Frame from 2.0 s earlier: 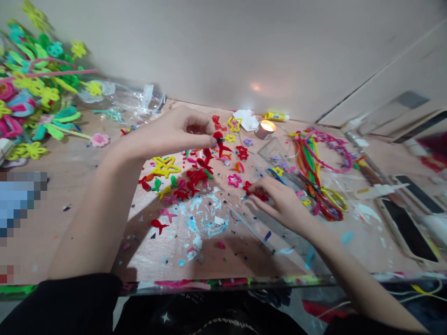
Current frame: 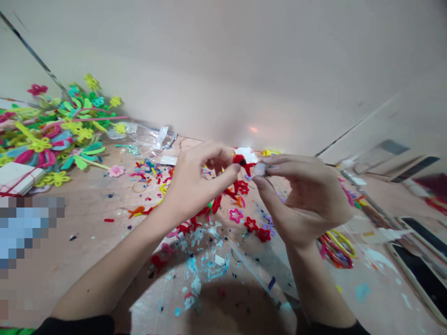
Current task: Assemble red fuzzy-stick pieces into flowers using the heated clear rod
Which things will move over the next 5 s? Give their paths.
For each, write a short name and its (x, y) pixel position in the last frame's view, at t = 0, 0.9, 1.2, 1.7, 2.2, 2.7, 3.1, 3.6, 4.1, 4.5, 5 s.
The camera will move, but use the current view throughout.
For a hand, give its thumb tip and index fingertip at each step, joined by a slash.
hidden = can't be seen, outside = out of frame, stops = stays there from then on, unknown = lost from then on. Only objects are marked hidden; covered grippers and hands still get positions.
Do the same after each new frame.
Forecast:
red fuzzy-stick flower piece: (242, 163) (242, 165) (242, 166) (243, 166) (242, 166) (241, 165) (243, 166) (244, 168) (249, 175) (254, 182) (256, 187)
small white tissue wad: (259, 169) (253, 172) (252, 173) (252, 173) (252, 174) (253, 174) (252, 174) (257, 179) (265, 174) (260, 178) (262, 177)
left hand: (236, 166)/(233, 175) (238, 169)/(233, 179) (238, 169)/(232, 179) (240, 172)/(234, 181) (239, 171)/(233, 180) (238, 170)/(234, 178) (240, 172)/(234, 181) (240, 171)/(234, 180) (242, 178)/(239, 187) (245, 184)/(243, 195) (246, 191)/(246, 200)
right hand: (256, 178)/(268, 172) (248, 181)/(254, 178) (249, 178)/(256, 180) (251, 177)/(256, 183) (250, 179)/(255, 183) (252, 179)/(256, 185) (251, 179)/(251, 185) (255, 184)/(260, 187) (261, 180)/(266, 175) (264, 174)/(266, 173) (262, 176)/(265, 172)

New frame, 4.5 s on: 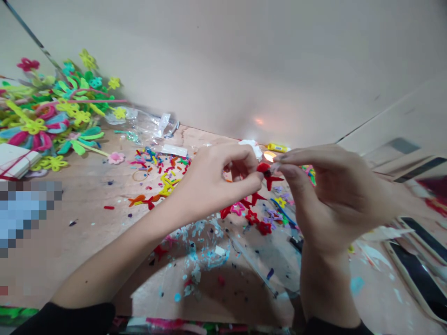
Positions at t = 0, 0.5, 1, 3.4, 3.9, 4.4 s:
red fuzzy-stick flower piece: (266, 173) (268, 178) (267, 178) (282, 201) (281, 203) (274, 189)
small white tissue wad: (275, 167) (276, 168) (273, 169) hidden hidden (309, 198)
left hand: (255, 175)/(253, 186) (255, 182)/(257, 192) (258, 180)/(256, 189) (271, 195)/(267, 208) (259, 198)/(264, 211) (261, 185)/(263, 196)

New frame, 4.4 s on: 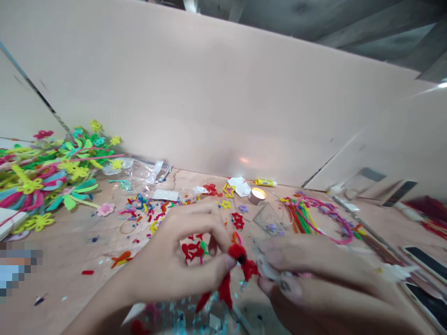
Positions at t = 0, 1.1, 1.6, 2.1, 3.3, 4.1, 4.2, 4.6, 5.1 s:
red fuzzy-stick flower piece: (242, 259) (231, 222) stops
small white tissue wad: (269, 270) (251, 237) (248, 229) (244, 230) (243, 229) (243, 231) (243, 230) (244, 225) (259, 219)
left hand: (231, 253)/(231, 268) (221, 224)/(220, 235) (226, 226)/(222, 237) (226, 226)/(224, 239) (229, 225)/(228, 237) (228, 227)/(234, 236) (229, 228)/(234, 236) (227, 224)/(228, 235) (229, 223)/(226, 233)
right hand: (265, 291)/(265, 287) (249, 243)/(251, 242) (248, 234)/(258, 233) (246, 234)/(251, 237) (244, 237)/(248, 239) (245, 238)/(256, 223) (244, 239)/(256, 225) (243, 233)/(252, 216) (259, 230)/(275, 211)

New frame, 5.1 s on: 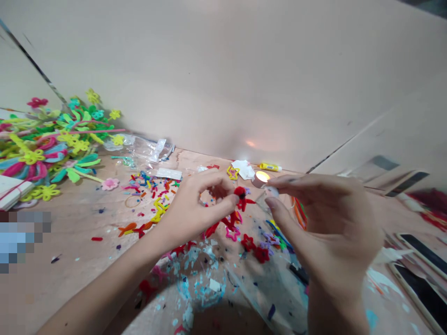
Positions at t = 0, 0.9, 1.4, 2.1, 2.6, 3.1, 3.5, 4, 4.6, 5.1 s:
red fuzzy-stick flower piece: (242, 196) (243, 197) (244, 199) (245, 199) (246, 200) (246, 199) (242, 192) (240, 189) (235, 184) (235, 184)
small white tissue wad: (271, 193) (256, 199) (260, 202) (256, 201) (276, 205) (270, 200) hidden hidden hidden hidden
left hand: (237, 196)/(234, 206) (238, 200)/(236, 209) (237, 200)/(238, 210) (240, 199)/(242, 210) (237, 201)/(238, 211) (240, 201)/(240, 208) (234, 194)/(233, 205) (230, 190)/(231, 201) (224, 186)/(224, 197) (225, 187)/(226, 197)
right hand: (269, 204)/(292, 183) (255, 212)/(270, 193) (256, 214)/(277, 196) (253, 211)/(270, 193) (264, 212)/(286, 203) (267, 212)/(280, 195) (264, 212)/(258, 202) (274, 193)/(285, 201) (268, 188)/(282, 198) (269, 191)/(281, 195)

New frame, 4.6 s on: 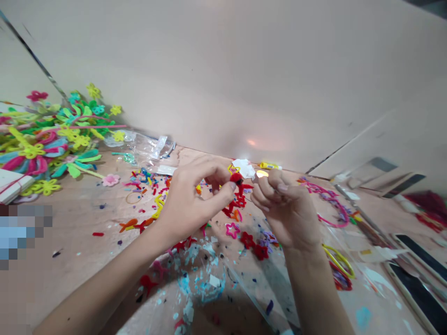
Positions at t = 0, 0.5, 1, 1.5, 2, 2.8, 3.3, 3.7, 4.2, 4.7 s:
red fuzzy-stick flower piece: (238, 181) (239, 181) (239, 183) (238, 181) (240, 183) (245, 199) (247, 202) stops
left hand: (228, 183)/(228, 194) (229, 184)/(229, 194) (229, 185)/(230, 195) (229, 185)/(228, 195) (230, 186)/(231, 196) (234, 198)/(235, 206) (237, 204)/(236, 211) (238, 206)/(237, 214) stops
right hand: (271, 186)/(284, 196) (272, 189)/(284, 193) (274, 180)/(284, 196) (275, 170)/(275, 183) (276, 173)/(285, 193) (254, 199)/(253, 208) (257, 204)/(258, 212) (259, 207)/(263, 217) (260, 206)/(264, 216) (258, 204)/(262, 211)

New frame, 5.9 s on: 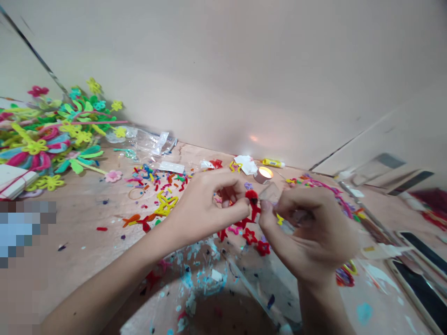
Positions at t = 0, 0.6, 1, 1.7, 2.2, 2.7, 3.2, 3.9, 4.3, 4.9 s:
small white tissue wad: (302, 217) (296, 215) (300, 215) (308, 215) (287, 202) (287, 202) (281, 202) (277, 202) (275, 202) hidden
right hand: (268, 202)/(277, 213) (261, 203)/(267, 213) (254, 203)/(259, 216) (271, 198)/(280, 205) (255, 197)/(253, 199) (259, 194)/(253, 203) (272, 195)/(254, 204) (252, 197)/(248, 208) (269, 192)/(252, 207) (252, 203)/(250, 209)

